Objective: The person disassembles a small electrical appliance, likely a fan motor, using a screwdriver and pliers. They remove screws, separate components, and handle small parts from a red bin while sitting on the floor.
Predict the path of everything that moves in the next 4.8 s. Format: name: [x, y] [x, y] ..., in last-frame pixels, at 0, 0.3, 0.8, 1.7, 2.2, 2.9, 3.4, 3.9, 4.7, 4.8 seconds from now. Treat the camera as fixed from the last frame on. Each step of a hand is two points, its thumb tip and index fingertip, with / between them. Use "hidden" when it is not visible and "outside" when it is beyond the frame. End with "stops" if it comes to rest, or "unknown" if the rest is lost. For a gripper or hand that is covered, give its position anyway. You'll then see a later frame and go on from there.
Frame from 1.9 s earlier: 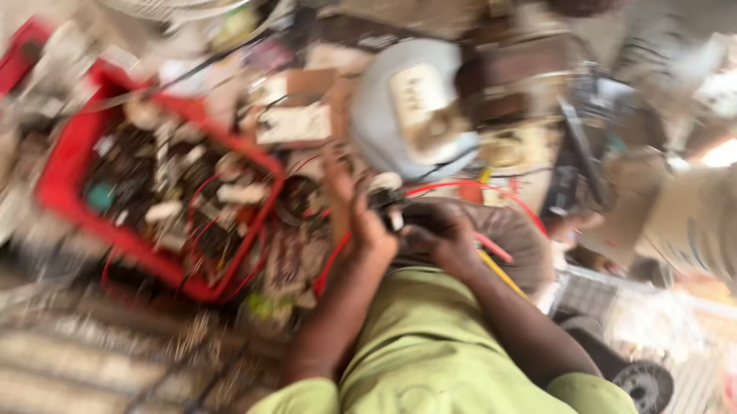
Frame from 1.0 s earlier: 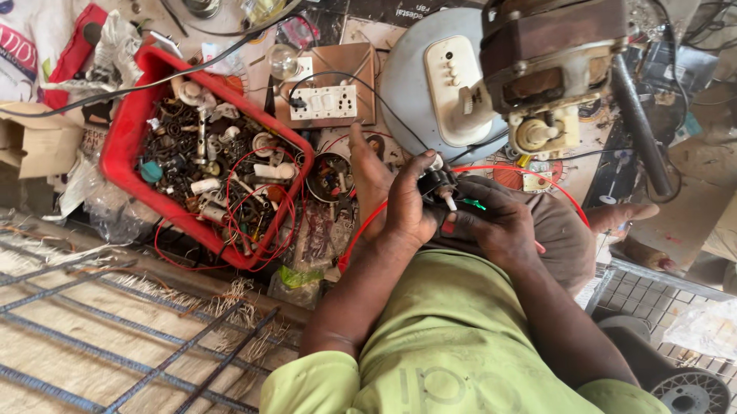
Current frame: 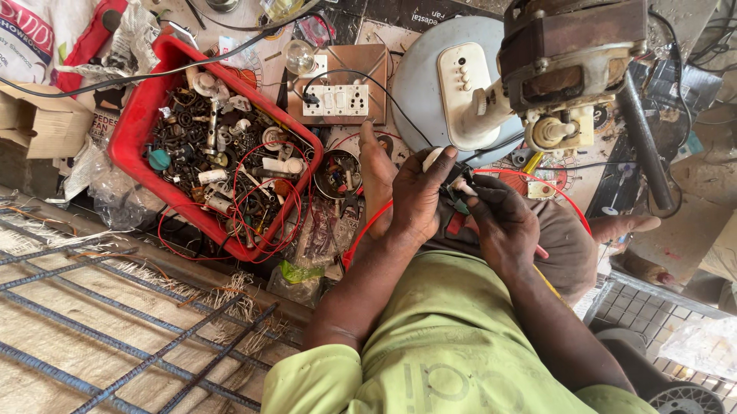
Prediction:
black gearbox housing with white crank: [447, 169] [457, 169] [461, 166] [417, 163] [323, 235] [349, 219] [349, 219] [349, 219] hidden hidden
small white shaft with gear: [464, 186] [468, 189] [483, 187] [510, 182] [597, 166] [570, 181] [565, 179] stops
left hand: [448, 155]/[446, 153] [465, 163]/[451, 152] [474, 172]/[460, 151] [394, 143]/[397, 129] [341, 218]/[321, 200] [235, 211]/[221, 196] unknown
right hand: [470, 201]/[473, 189] [476, 197]/[471, 191] [485, 189]/[473, 198] [525, 192]/[522, 192] [598, 161]/[603, 154] [576, 189]/[575, 181] [572, 189]/[571, 184] [574, 190]/[572, 184] [588, 170]/[590, 163] [587, 169]/[585, 164]

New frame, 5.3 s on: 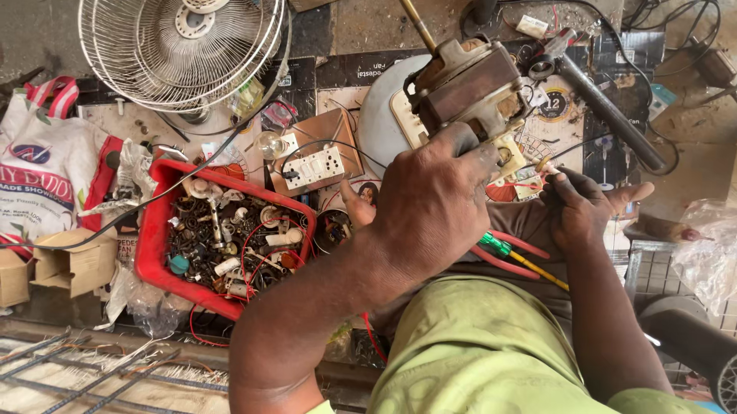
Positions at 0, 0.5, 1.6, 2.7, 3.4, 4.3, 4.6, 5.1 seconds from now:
small white shaft with gear: [545, 167] [545, 165] [562, 158] [563, 154] [567, 155] stops
thin red wire: [263, 255] [263, 255] [263, 255] [232, 319] [246, 315] stops
white plastic cylindrical fan part: [284, 238] [284, 238] hidden [270, 304] [275, 308] stops
left hand: [472, 184]/[491, 162] [472, 172]/[495, 138] [310, 196]/[288, 187] [299, 245]/[290, 231] [319, 234]/[307, 225] [318, 255]/[322, 243] [314, 252]/[302, 222] [275, 219]/[248, 215]
right hand: [559, 159]/[555, 153] [560, 154]/[556, 147] [570, 150]/[562, 157] [567, 139]/[568, 140] [577, 138]/[569, 139] [576, 138]/[570, 139] [574, 138]/[570, 139] [584, 139]/[569, 140]

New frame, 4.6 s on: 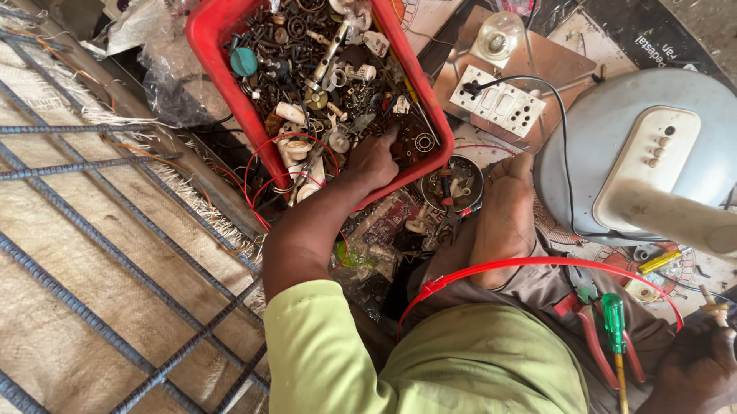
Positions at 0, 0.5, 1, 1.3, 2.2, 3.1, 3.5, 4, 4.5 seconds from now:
small red and black cutters: [447, 192] [447, 192] [447, 192] [447, 192] [447, 192] [461, 203] [436, 183] [367, 249] [388, 265]
left hand: [384, 166]/[393, 125] [379, 103]/[361, 75] [381, 137]/[371, 110] [361, 178]/[375, 159] [376, 132]/[364, 111] [444, 212]/[446, 203] [420, 223]/[433, 199] [353, 255]/[362, 241] [411, 218]/[416, 208]
right hand: outside/[736, 300] outside/[734, 300] outside/[734, 305] outside/[734, 303] outside/[734, 295] outside outside/[736, 317] outside/[736, 314] [735, 317]/outside

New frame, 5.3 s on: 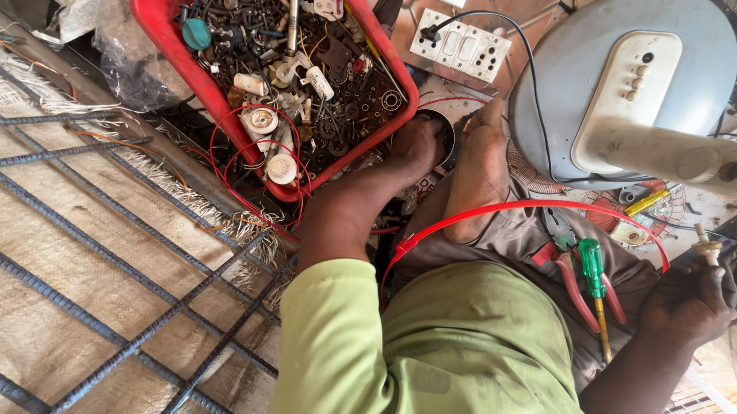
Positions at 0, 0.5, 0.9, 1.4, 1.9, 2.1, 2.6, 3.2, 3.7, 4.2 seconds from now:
small white shaft with gear: [707, 246] [705, 247] [704, 247] [701, 251] [644, 248] [623, 247] [574, 244] [588, 257] [607, 263] [593, 249]
left hand: [437, 138]/[443, 131] [434, 134]/[440, 131] [434, 135]/[439, 132] [443, 129]/[443, 130] [478, 168]/[472, 175] [602, 293]/[600, 285] [598, 278]/[625, 249] [581, 264]/[597, 252] [602, 274]/[622, 257] [583, 264]/[597, 251]
right hand: [734, 253]/[729, 247] [727, 252]/[730, 248] [726, 252]/[728, 249] [723, 251]/outside [686, 283]/[690, 260] [657, 270]/[647, 248] [601, 258]/[594, 241] [593, 271]/[588, 260] [611, 269]/[601, 249] [622, 263]/[612, 240]

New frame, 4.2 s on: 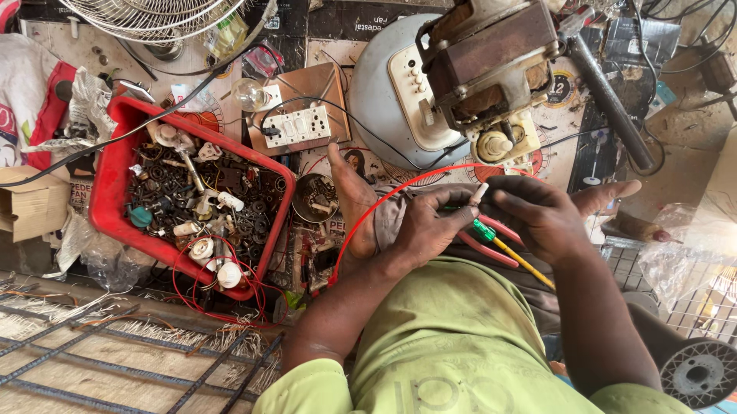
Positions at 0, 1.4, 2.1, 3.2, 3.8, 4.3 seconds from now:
small white shaft with gear: [478, 195] [493, 206] [494, 218] [501, 224] stops
left hand: [475, 211]/[481, 195] [488, 226]/[491, 219] [489, 224]/[492, 216] [500, 242]/[505, 231] [496, 242]/[501, 232] [495, 233]/[500, 229]
right hand: [503, 193]/[490, 180] [505, 221]/[494, 210] [509, 217]/[502, 206] [511, 241]/[508, 234] [506, 246]/[503, 235] [532, 226]/[522, 215]

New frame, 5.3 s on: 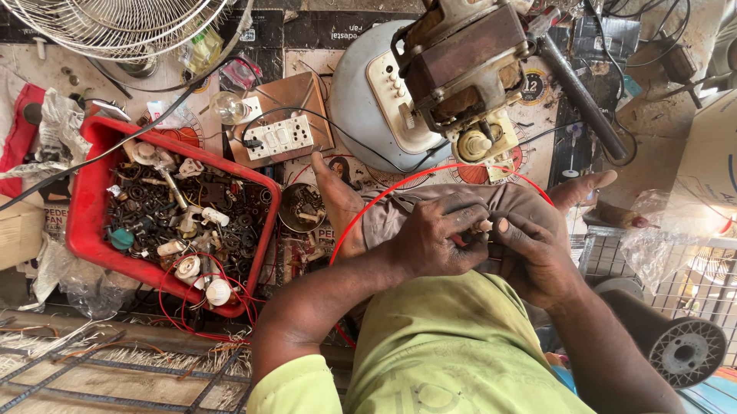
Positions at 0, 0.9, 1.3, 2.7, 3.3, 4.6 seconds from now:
small white shaft with gear: [483, 227] hidden hidden [566, 180] [386, 187] [388, 183]
pedestal fan motor: [466, 60] [466, 60] [466, 60] [466, 60] [466, 60] [479, 38]
left hand: [482, 235]/[485, 217] [481, 227]/[484, 209] [497, 224]/[506, 207] [504, 134]/[511, 92] [368, 188]/[319, 150] [369, 175]/[359, 156]
right hand: [503, 222]/[475, 214] [489, 210]/[476, 194] [495, 211]/[480, 199] [556, 186]/[550, 166] [564, 118]/[576, 91] [499, 125]/[521, 108]

